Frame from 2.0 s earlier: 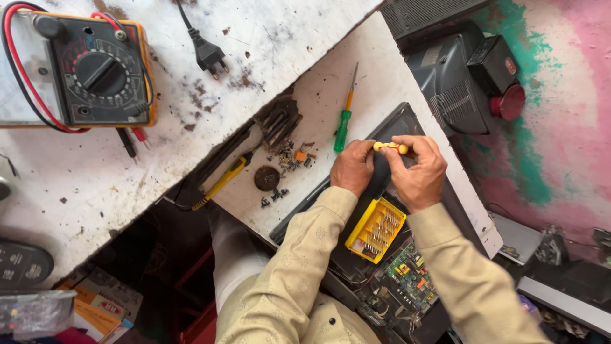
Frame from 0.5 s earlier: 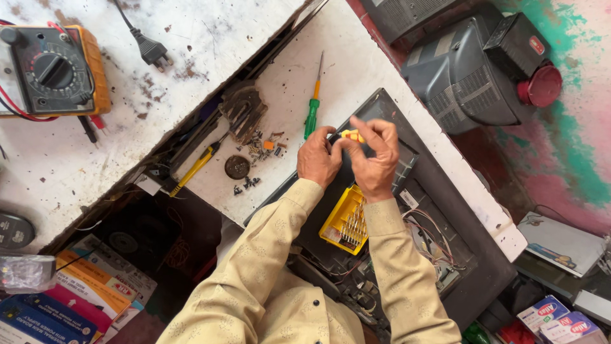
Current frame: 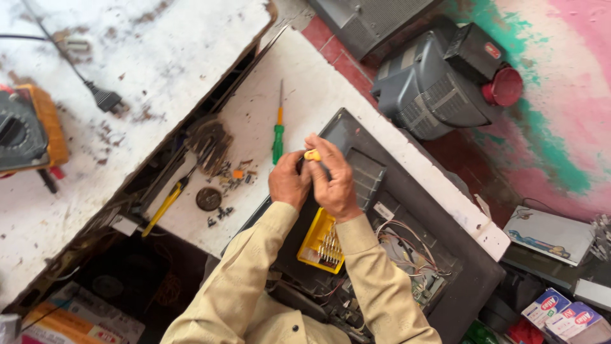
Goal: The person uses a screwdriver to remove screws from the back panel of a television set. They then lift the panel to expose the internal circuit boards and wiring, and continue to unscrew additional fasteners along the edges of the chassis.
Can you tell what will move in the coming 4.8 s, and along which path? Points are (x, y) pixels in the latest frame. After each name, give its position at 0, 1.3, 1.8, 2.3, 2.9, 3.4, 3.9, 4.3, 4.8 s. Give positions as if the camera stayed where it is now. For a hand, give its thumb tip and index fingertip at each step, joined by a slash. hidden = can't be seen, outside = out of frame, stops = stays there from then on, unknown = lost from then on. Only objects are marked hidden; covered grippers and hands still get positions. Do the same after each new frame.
yellow and red precision screwdriver: (311, 156) (322, 148) (381, 106) (376, 106) (375, 106) (374, 107) (369, 110) (373, 103) (366, 102)
right hand: (312, 162)/(310, 139) (323, 150)/(318, 131) (381, 106)/(390, 96) (375, 105)/(384, 95) (373, 106)/(382, 96) (372, 107)/(381, 98) (366, 110)/(375, 101) (361, 101)/(376, 89) (362, 101)/(368, 84)

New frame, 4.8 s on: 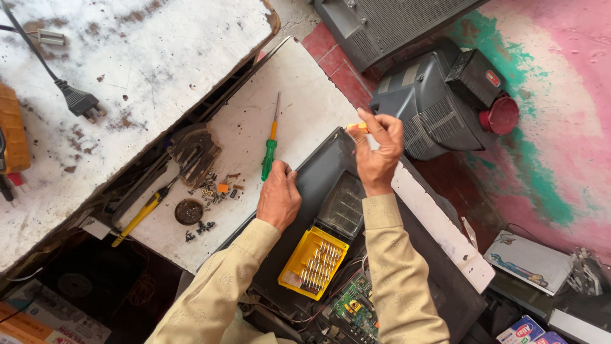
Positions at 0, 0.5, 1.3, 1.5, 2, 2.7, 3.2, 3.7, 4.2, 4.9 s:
yellow and red precision screwdriver: (358, 128) (361, 128) (352, 128) (353, 130) (351, 129) (343, 127) (344, 126) (344, 124) (344, 122) (345, 127)
left hand: (294, 171)/(287, 172) (300, 168)/(300, 165) (322, 140)/(326, 130) (331, 146)/(332, 130) (332, 139)/(334, 128) (321, 136)/(322, 126) (327, 134)/(324, 126) (327, 128)/(323, 123) (326, 132)/(324, 125) (333, 132)/(328, 129)
right hand: (353, 126)/(361, 111) (362, 128)/(370, 108) (356, 131)/(362, 109) (346, 127)/(359, 106) (350, 131)/(357, 112) (333, 133)/(348, 111) (321, 126)/(333, 101) (326, 128)/(339, 106) (335, 125)/(341, 104) (336, 129)/(350, 108)

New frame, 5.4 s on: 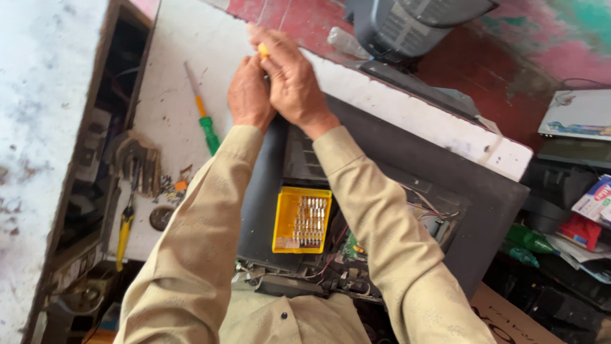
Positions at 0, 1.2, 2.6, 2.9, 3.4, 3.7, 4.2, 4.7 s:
yellow and red precision screwdriver: (264, 51) (411, 121) (418, 92) (413, 102) (417, 104) (419, 105) (423, 108) (412, 103)
left hand: (273, 66)/(269, 56) (226, 147)/(229, 150) (184, 235)/(179, 227) (164, 249)/(158, 242) (168, 269)/(169, 267) (172, 267)/(170, 268) (161, 284)/(158, 282) (175, 290)/(172, 288)
right hand: (263, 57)/(252, 28) (411, 118)/(422, 112) (412, 89)/(420, 78) (411, 104)/(411, 100) (405, 116)/(405, 118) (405, 133)/(405, 128) (423, 108)/(425, 106) (418, 93)/(417, 95)

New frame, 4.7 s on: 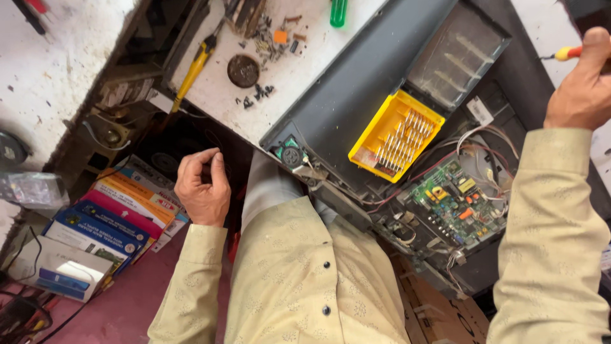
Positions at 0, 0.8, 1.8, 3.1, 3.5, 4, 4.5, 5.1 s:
yellow and red precision screwdriver: (573, 53) (584, 52) (593, 51) (583, 55) (586, 49) (584, 51) (588, 63) (583, 61)
yellow screwdriver bit case with clear lid: (396, 136) (396, 136) (408, 147) (401, 142) (396, 122) outside outside outside
left hand: (217, 154)/(214, 151) (228, 156)/(228, 156) (452, 73)/(459, 30) (406, 152)/(381, 107) (405, 157)/(373, 78) outside outside (546, 61)/(545, 52)
right hand: (595, 41)/(586, 46) (600, 48)/outside (580, 44)/outside (600, 48)/outside (584, 44)/outside (588, 55)/outside (577, 51)/outside (563, 54)/(601, 37)

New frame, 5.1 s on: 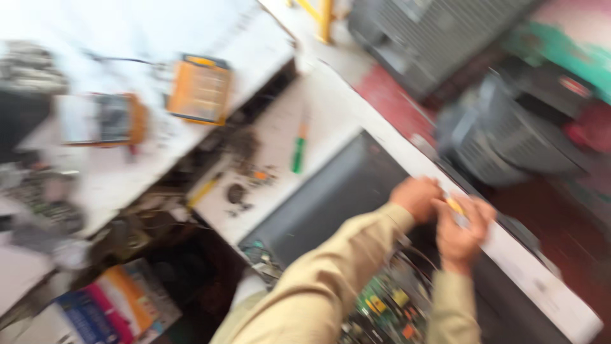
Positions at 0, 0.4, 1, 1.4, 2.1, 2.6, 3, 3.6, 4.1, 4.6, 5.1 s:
yellow and red precision screwdriver: (455, 205) (452, 197) (531, 276) (554, 329) (545, 306) (540, 300) (537, 301) (533, 291) (536, 286) (537, 283) (540, 281)
left hand: (441, 206)/(440, 201) (442, 204)/(443, 195) (432, 196)/(426, 195) (389, 210)/(388, 210) (261, 252)/(261, 259) (274, 246)/(274, 249) (274, 235)/(274, 238) (289, 289)/(302, 289) outside outside outside
right hand: (442, 200)/(459, 192) (445, 199)/(464, 177) (534, 288)/(556, 285) (561, 335)/(573, 332) (548, 304)/(560, 305) (535, 291)/(554, 294) (537, 302)/(544, 291) (531, 282)/(553, 277) (533, 276)/(552, 264) (537, 278)/(548, 261) (543, 283)/(560, 268)

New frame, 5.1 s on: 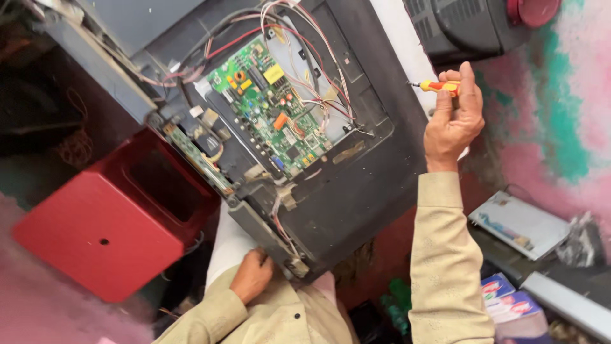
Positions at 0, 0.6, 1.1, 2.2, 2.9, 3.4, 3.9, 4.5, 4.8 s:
yellow and red precision screwdriver: (437, 87) (434, 78) (434, 75) (433, 83) (436, 72) (506, 124) (478, 188) stops
left hand: (269, 258)/(269, 259) (279, 255)/(268, 270) (386, 105)/(386, 98) (401, 85)/(394, 82) (398, 80)/(394, 81) (397, 80)/(388, 79) (386, 118)/(381, 133) (360, 196)/(360, 200) (352, 211)/(363, 213)
right hand: (440, 89)/(463, 66) (431, 71)/(453, 49) (435, 77)/(450, 49) (416, 83)/(435, 61) (433, 69)/(457, 40) (513, 131)/(539, 122) (483, 187)/(496, 184) (478, 184)/(495, 185) (474, 185)/(485, 175)

